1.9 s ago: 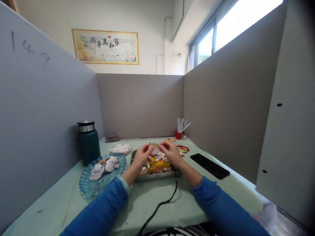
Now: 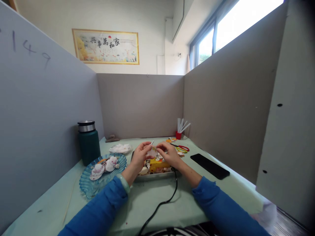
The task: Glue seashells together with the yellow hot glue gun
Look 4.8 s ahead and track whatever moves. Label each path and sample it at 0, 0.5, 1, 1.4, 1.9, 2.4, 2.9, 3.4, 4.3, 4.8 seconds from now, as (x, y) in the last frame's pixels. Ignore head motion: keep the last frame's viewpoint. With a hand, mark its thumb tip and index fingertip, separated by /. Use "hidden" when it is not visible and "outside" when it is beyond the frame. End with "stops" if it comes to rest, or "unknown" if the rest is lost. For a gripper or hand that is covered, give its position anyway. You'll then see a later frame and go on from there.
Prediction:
left hand: (152, 146)/(150, 143) (153, 146)/(152, 145) (153, 145)/(155, 145) (152, 143)/(158, 145) (153, 145)/(155, 144) (154, 146)/(156, 146) (152, 144)/(159, 148) (151, 143)/(157, 153) stops

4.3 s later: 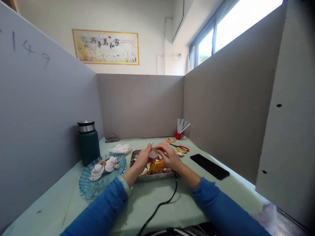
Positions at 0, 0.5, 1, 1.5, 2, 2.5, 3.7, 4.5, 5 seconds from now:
left hand: (151, 143)/(156, 155) (152, 143)/(157, 155) (155, 144)/(158, 157) (150, 142)/(157, 151) (153, 143)/(157, 153) (153, 144)/(157, 153) (161, 151)/(159, 165) (160, 150)/(157, 160) (159, 149)/(157, 157)
right hand: (158, 150)/(154, 150) (155, 151)/(155, 150) (156, 150)/(155, 152) (156, 150)/(154, 145) (157, 149)/(155, 153) (156, 150)/(155, 153) (158, 147)/(156, 151) (159, 146)/(159, 150) (161, 144)/(157, 145)

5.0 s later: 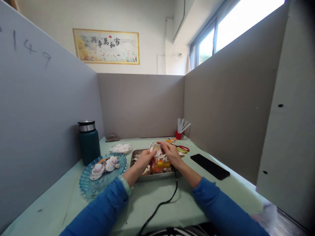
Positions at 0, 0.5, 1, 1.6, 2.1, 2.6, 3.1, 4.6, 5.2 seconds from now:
right hand: (161, 143)/(157, 145) (160, 146)/(160, 150) (159, 147)/(159, 151) (159, 147)/(158, 151) (159, 147)/(158, 153) (158, 148)/(158, 153) (159, 146)/(160, 152) stops

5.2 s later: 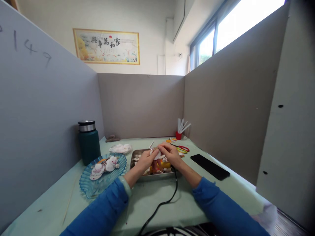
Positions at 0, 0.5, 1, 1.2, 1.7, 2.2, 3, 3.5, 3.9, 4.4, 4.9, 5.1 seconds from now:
left hand: (160, 149)/(160, 160) (160, 149)/(160, 159) (159, 148)/(160, 159) (160, 149)/(159, 162) (161, 151)/(162, 160) (160, 150)/(162, 165) (161, 154)/(158, 168) (160, 149)/(160, 159) (159, 147)/(160, 159) (157, 147)/(158, 160) (160, 149)/(161, 156) (160, 150)/(160, 156)

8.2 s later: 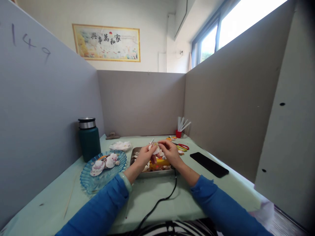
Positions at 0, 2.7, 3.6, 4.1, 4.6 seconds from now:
yellow hot glue gun: (161, 162) (164, 140) (167, 141) (171, 138) (171, 140)
glued white seashell cluster: (155, 149) (143, 144) (106, 149) hidden hidden
left hand: (159, 146)/(157, 151) (145, 144)/(144, 144) (105, 151)/(109, 148) (128, 146)/(128, 150) (146, 168)/(151, 164)
right hand: (160, 145)/(158, 144) (165, 143)/(165, 145) (165, 145)/(169, 149) stops

